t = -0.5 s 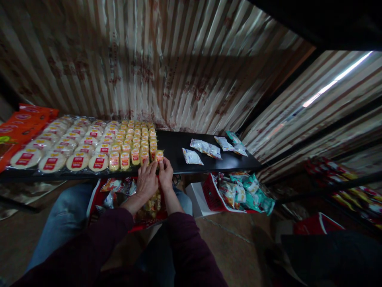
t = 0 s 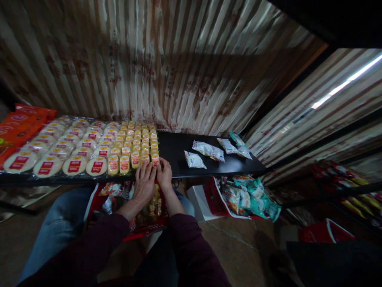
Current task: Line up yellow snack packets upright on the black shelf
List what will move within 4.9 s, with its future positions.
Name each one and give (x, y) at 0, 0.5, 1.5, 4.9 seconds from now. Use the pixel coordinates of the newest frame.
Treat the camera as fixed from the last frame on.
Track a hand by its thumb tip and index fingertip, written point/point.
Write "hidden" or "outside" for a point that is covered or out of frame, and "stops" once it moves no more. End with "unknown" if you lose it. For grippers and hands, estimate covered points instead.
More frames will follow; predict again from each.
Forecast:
left hand: (152, 180)/(157, 168) (151, 179)/(156, 168) (155, 178)/(157, 166) (135, 204)/(141, 201)
right hand: (159, 163)/(158, 160) (164, 158)/(162, 155) (164, 144)/(160, 143) (142, 195)/(140, 195)

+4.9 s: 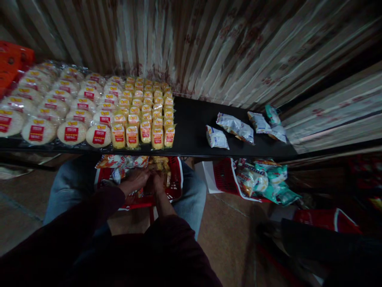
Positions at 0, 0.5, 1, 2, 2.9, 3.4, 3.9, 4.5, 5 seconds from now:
left hand: (145, 176)/(151, 173) (148, 174)/(151, 164) unknown
right hand: (152, 169)/(150, 168) (160, 171)/(158, 171) (166, 174)/(164, 176) (169, 186)/(169, 184) (152, 191)/(149, 185) (149, 194)/(148, 186) (156, 189)/(154, 186) (149, 195)/(150, 188) (147, 198)/(148, 196)

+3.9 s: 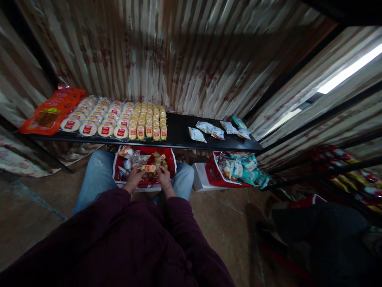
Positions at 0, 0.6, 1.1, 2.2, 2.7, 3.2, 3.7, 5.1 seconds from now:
yellow snack packet with red label: (149, 168) (150, 166) (150, 167) (146, 167) (147, 168) (154, 165) (167, 155) (173, 111)
left hand: (146, 169)/(144, 166) (147, 170)/(146, 170) (149, 171)/(150, 169) (142, 170)/(146, 168) (143, 171)/(146, 168) (152, 172)/(154, 167) (163, 160)/(166, 154) (166, 106)/(170, 106)
right hand: (157, 167)/(156, 168) (153, 170)/(153, 168) (152, 171)/(152, 172) (155, 169)/(153, 166) (154, 169)/(152, 168) (152, 169)/(151, 169) (166, 158)/(168, 153) (173, 113)/(173, 112)

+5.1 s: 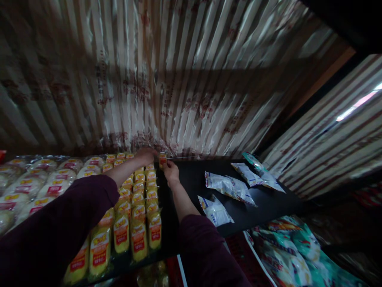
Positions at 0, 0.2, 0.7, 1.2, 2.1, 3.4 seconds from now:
yellow snack packet with red label: (162, 160) (160, 160) (157, 159) (156, 160) (155, 164) (155, 164)
left hand: (151, 159)/(158, 156) (149, 157)/(155, 155) (149, 154)/(152, 155) (147, 155)/(150, 155) outside/(172, 258) outside
right hand: (164, 164)/(163, 161) (162, 164)/(162, 162) (160, 163)/(158, 161) (160, 164)/(160, 162) (166, 260)/(155, 247) outside

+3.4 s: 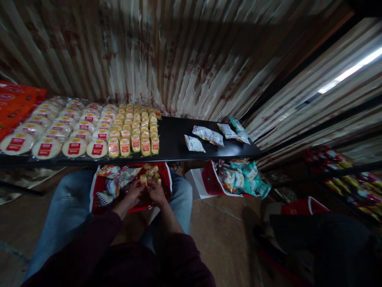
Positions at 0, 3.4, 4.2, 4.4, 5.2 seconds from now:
yellow snack packet with red label: (143, 180) (135, 188) (140, 185) (143, 182) (153, 181)
right hand: (149, 188)/(146, 183) (141, 192)/(137, 188) (145, 193)/(143, 188) (145, 193)/(144, 188) (157, 186)/(155, 181)

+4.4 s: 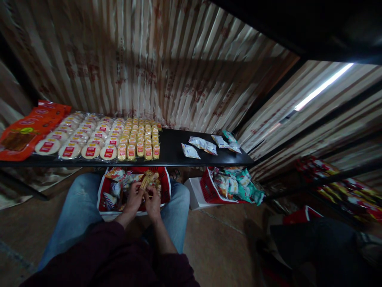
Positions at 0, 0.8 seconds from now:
yellow snack packet with red label: (145, 183) (154, 182)
left hand: (143, 188)/(142, 184) (147, 192)/(151, 185)
right hand: (147, 193)/(146, 188) (157, 186)/(156, 183)

